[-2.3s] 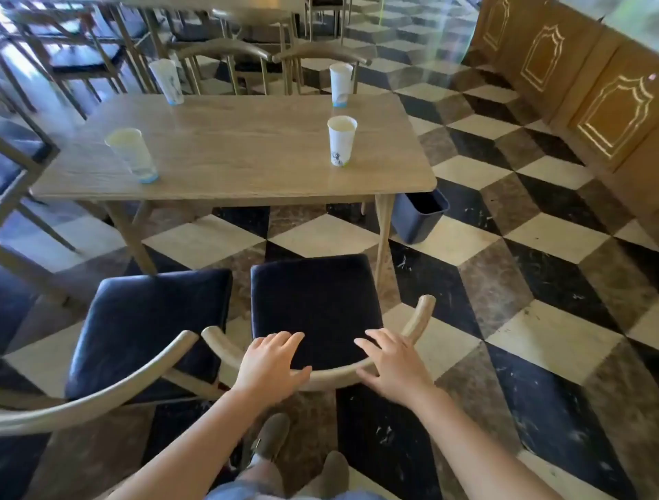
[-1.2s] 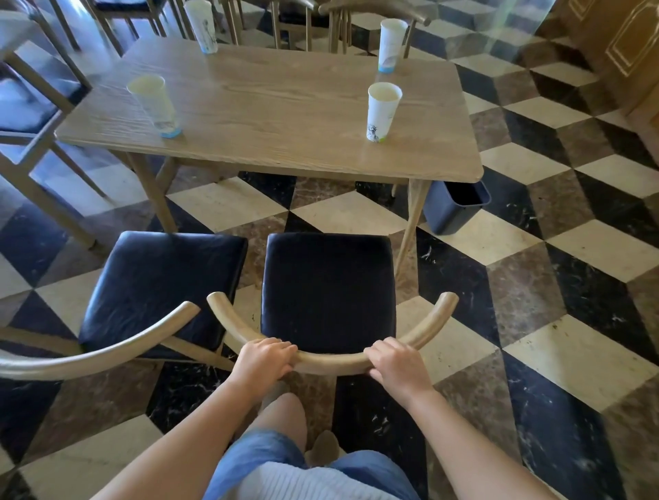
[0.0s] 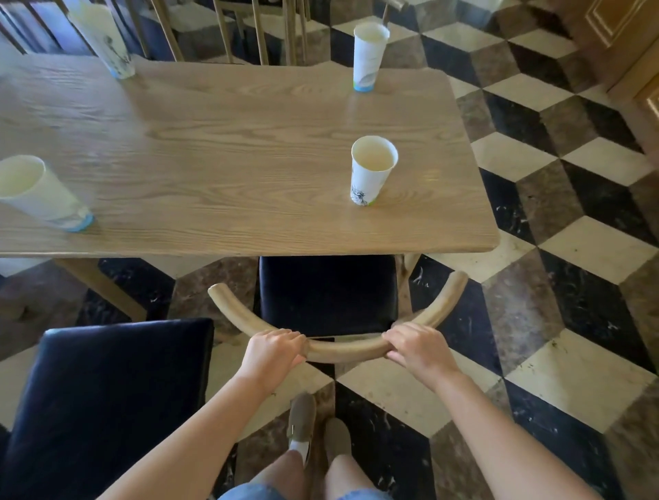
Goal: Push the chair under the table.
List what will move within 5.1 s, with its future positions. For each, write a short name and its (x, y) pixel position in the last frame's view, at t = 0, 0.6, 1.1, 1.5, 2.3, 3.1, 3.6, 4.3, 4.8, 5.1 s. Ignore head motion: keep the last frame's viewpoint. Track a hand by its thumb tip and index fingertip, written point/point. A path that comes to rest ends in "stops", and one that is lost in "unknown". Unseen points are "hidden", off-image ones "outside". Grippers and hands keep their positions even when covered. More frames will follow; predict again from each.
wooden chair with black seat: (329, 304) (330, 302) (333, 288) stops
wooden chair with black seat: (108, 407) (108, 407) (108, 407) (108, 407) (108, 407) (112, 423) (116, 401) (146, 333) (155, 312) (154, 307)
left hand: (300, 373)/(300, 355) (305, 361)/(306, 341) (259, 421)/(250, 404) outside outside outside outside outside outside outside
right hand: (392, 364)/(388, 342) (378, 360)/(376, 338) (285, 416)/(290, 387) outside outside outside outside (26, 473)/(41, 447) (65, 401)/(75, 378) (70, 374)/(78, 361)

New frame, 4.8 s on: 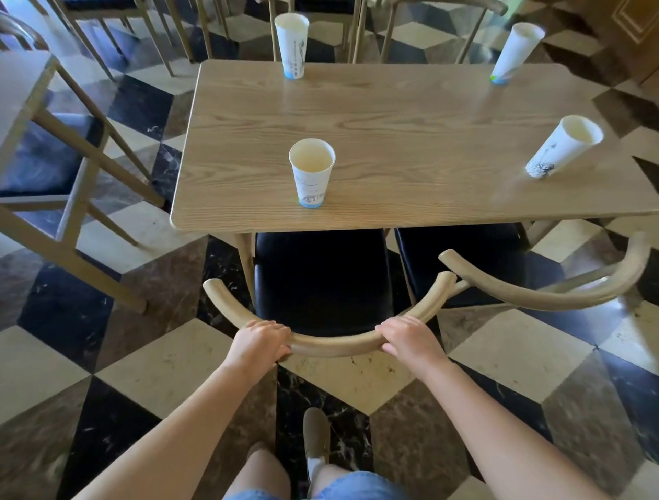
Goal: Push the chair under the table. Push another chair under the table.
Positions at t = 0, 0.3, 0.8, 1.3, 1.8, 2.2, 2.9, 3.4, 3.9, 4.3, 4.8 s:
left hand: (288, 344)/(289, 331) (285, 316)/(285, 305) (279, 310)/(281, 295) (266, 311)/(267, 298) (139, 257)/(134, 246) (27, 194)/(29, 177) (52, 67)/(54, 51) (105, 2)/outside outside outside outside
right hand: (379, 339)/(374, 323) (373, 319)/(371, 310) (366, 313)/(367, 307) (324, 297)/(330, 284) (195, 238)/(210, 229) (91, 186)/(107, 174) (104, 81)/(118, 75) (143, 23)/(155, 23) outside outside outside

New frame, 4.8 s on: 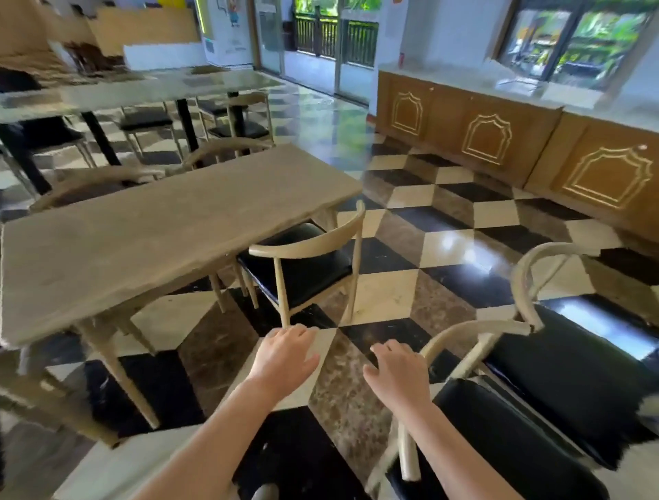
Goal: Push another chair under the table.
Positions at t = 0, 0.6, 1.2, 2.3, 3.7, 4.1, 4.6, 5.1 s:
wooden chair with black seat: (494, 443) (494, 443) (494, 443) (493, 460) outside outside outside outside
left hand: (318, 350)/(318, 328) (377, 301)/(395, 289) (433, 323)/(456, 327) (438, 330)/(452, 339) (581, 464)/(612, 485) (608, 487)/(624, 498) (608, 402)/(622, 408) (548, 283)/(557, 287)
right hand: (366, 357)/(372, 347) (393, 341)/(405, 335) (421, 342)/(441, 349) (405, 382)/(424, 377) outside outside (613, 429)/(622, 447) (546, 301)/(556, 310)

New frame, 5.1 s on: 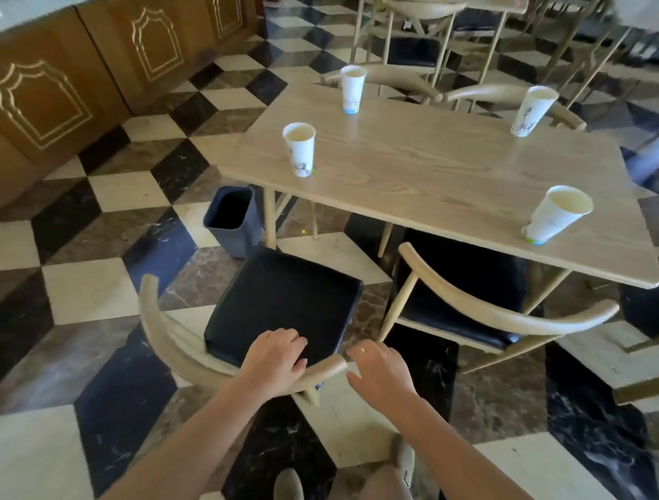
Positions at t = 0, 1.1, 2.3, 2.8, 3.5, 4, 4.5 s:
wooden chair with black seat: (283, 309) (278, 314) (304, 263) (312, 250) (315, 248) (324, 253) (324, 253)
left hand: (307, 358)/(305, 345) (184, 386)/(203, 367) (239, 298)/(251, 281) (272, 250)/(280, 238) (279, 246)/(288, 232) (311, 222)/(310, 217) (450, 277)/(455, 264)
right hand: (347, 363)/(348, 347) (262, 397)/(256, 382) (292, 291)/(297, 284) (309, 255)/(314, 252) (317, 249)/(323, 244) (344, 234)/(351, 230) (489, 296)/(498, 286)

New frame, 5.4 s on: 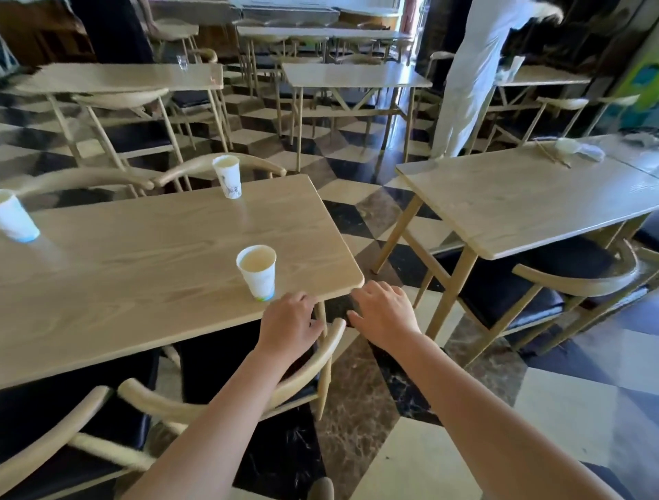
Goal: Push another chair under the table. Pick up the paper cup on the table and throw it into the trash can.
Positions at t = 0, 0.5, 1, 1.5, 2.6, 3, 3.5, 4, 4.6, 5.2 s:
white paper cup: (258, 272) (258, 272) (258, 272) (258, 272) (258, 268) (242, 205) (262, 144) (279, 119) (235, 111) (172, 108)
white paper cup: (229, 176) (229, 176) (229, 176) (229, 176) (227, 174) (237, 163) (275, 130) (292, 115) (243, 105) (173, 103)
left hand: (322, 314)/(313, 304) (345, 268)/(339, 258) (335, 224)/(322, 218) (289, 212)/(280, 210) (270, 246)/(263, 250) (258, 196)/(259, 195) (270, 143)/(271, 141) (284, 114)/(280, 111) (240, 108)/(236, 104) (175, 101)/(172, 98)
right hand: (347, 307)/(352, 291) (367, 252)/(367, 243) (352, 206)/(342, 200) (299, 169)/(290, 165) (244, 166)/(240, 168) (257, 153)/(258, 151) (291, 126)/(293, 123) (297, 106)/(297, 106) (246, 95)/(246, 97) (184, 99)/(179, 94)

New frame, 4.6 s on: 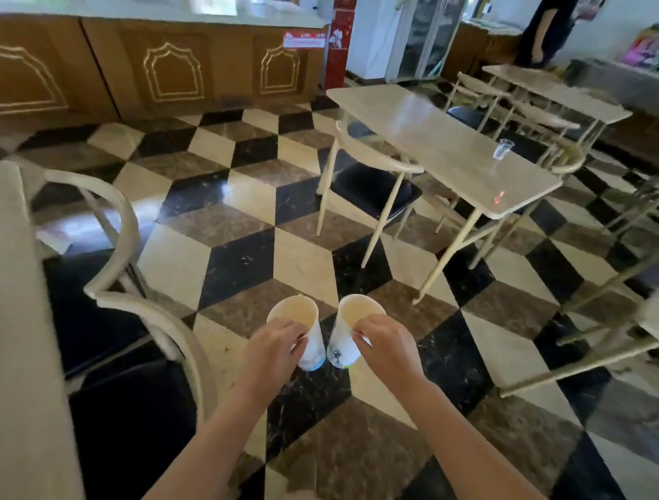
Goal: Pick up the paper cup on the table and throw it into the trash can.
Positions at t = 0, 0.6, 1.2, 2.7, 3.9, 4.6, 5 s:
white paper cup: (302, 331) (291, 212) (247, 158) (23, 105) outside outside hidden
white paper cup: (351, 330) (318, 202) (269, 145) (30, 91) outside outside hidden
left hand: (301, 345)/(302, 331) (293, 214)/(293, 208) (248, 153)/(245, 150) (20, 100)/(12, 99) outside outside outside
right hand: (357, 330)/(359, 331) (325, 218)/(322, 208) (276, 149)/(270, 144) (37, 93)/(36, 89) outside outside outside

